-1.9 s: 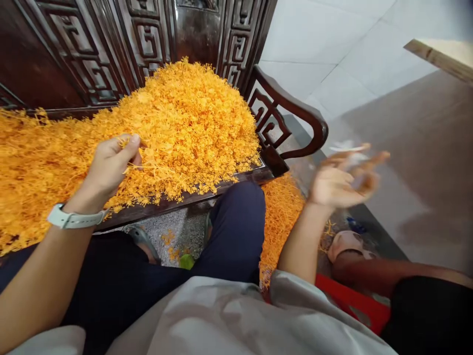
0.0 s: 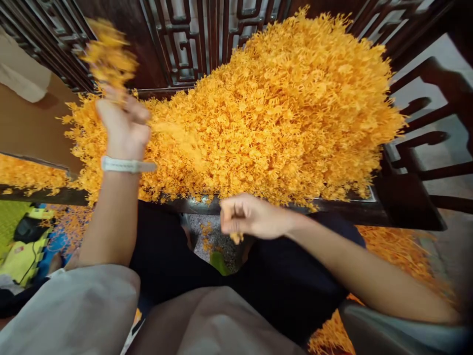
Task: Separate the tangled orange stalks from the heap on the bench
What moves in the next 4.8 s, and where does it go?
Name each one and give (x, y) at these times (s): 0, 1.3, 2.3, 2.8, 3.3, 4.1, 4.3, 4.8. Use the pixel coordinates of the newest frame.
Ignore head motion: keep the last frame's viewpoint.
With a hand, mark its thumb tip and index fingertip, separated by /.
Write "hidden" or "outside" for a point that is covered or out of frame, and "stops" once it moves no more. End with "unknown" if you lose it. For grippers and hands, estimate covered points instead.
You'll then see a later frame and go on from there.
orange plastic flower stalk: hidden (182, 72) (252, 165) (152, 75) (229, 109) (249, 172) (219, 213) (241, 149)
right hand: (219, 232)/(230, 225) (233, 170)/(232, 176) (273, 145)/(268, 155) unknown

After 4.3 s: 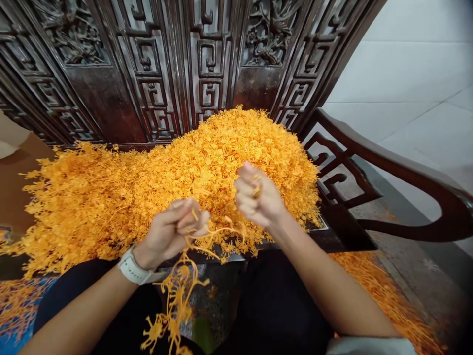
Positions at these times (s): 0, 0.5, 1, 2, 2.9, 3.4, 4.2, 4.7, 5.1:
orange plastic flower stalk: (185, 264) (205, 198) (184, 210) (205, 201) (201, 198) (194, 200) (225, 213) (145, 170) (163, 183)
left hand: (193, 195)/(176, 226) (206, 197)/(183, 217) (179, 176)/(185, 203) (214, 217)/(199, 178) (195, 186)/(190, 190) (194, 184)/(188, 183) (229, 226)/(224, 236) (161, 175)/(160, 181) (167, 182)/(167, 185)
right hand: (252, 159)/(256, 186) (219, 176)/(216, 164) (255, 152)/(262, 126) (210, 184)/(216, 181) (208, 191)/(212, 193) (216, 191)/(225, 174) (236, 163)/(240, 182) (328, 94)/(305, 129) (223, 138)/(209, 147)

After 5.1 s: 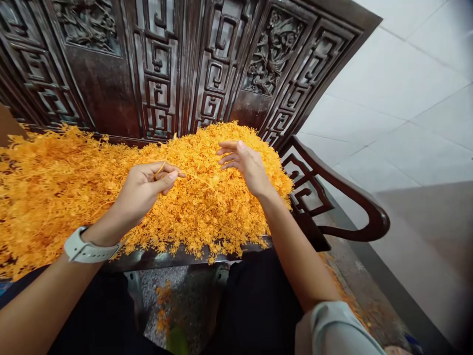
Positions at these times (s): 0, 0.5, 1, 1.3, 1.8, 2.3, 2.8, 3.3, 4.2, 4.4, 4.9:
orange plastic flower stalk: (177, 176) (201, 176) (132, 131) (200, 187) (206, 197) (153, 160) (177, 178) (164, 172) (225, 164) (229, 182) (203, 179)
left hand: (182, 175)/(180, 179) (192, 181)/(183, 185) (141, 145)/(135, 148) (212, 173)/(194, 184) (218, 205)/(207, 199) (169, 159)/(159, 161) (199, 178)/(192, 175) (176, 152)/(180, 165) (153, 131)/(175, 139) (211, 180)/(205, 160) (200, 172)/(193, 171)
right hand: (238, 143)/(219, 150) (226, 164)/(237, 184) unknown

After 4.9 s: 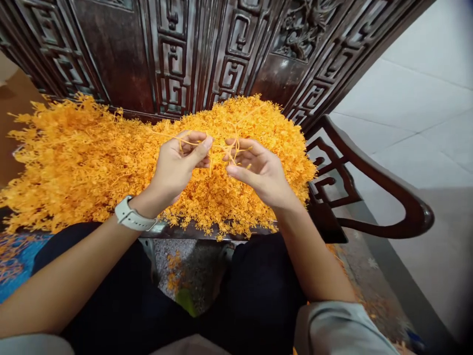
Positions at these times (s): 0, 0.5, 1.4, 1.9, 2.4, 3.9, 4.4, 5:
orange plastic flower stalk: hidden hidden (94, 147) (76, 80) outside (223, 164) (222, 120) (237, 126)
left hand: (217, 142)/(209, 142) (211, 191)/(208, 184) (121, 146)/(99, 151) (56, 62)/(60, 67) outside (229, 135)/(215, 135) (227, 132)/(221, 138) (245, 133)/(250, 126)

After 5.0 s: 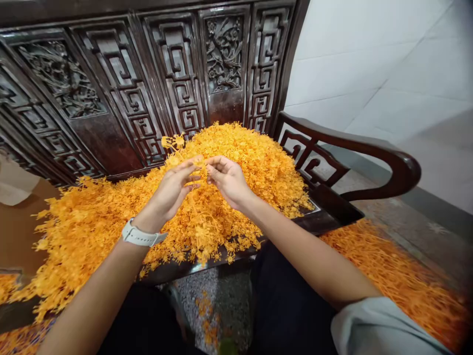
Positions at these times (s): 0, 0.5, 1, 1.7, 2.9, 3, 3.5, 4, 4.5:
orange plastic flower stalk: (191, 161) (210, 188) (213, 186) (208, 167) (194, 163) (191, 161) (188, 166) (176, 150) (196, 173)
left hand: (198, 164)/(202, 157) (219, 181)/(214, 183) (218, 190)/(216, 187) (209, 157)/(206, 172) (200, 145)/(193, 159) (199, 146)/(192, 160) (199, 147)/(192, 161) (183, 151)/(181, 156) (189, 153)/(191, 163)
right hand: (204, 166)/(209, 164) (216, 158)/(208, 166) (221, 158)/(212, 164) (210, 149)/(214, 164) (223, 126)/(224, 140) (214, 135)/(218, 139) (197, 171)/(204, 184) (213, 162)/(217, 144) (203, 155)/(209, 166)

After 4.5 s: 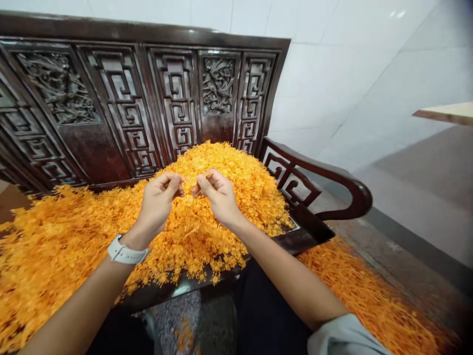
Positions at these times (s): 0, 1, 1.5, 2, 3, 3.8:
orange plastic flower stalk: (188, 192) (207, 207) (186, 191) (180, 188) (257, 173) (216, 185)
left hand: (183, 174)/(183, 182) (192, 195)/(188, 197) (183, 178)/(178, 169) (178, 182)/(173, 178) (184, 181)/(184, 180) (217, 190)/(209, 190)
right hand: (196, 177)/(200, 187) (213, 169)/(220, 181) (195, 184)/(211, 197) (195, 188)/(210, 200) (267, 140)/(255, 159) (221, 162)/(220, 177)

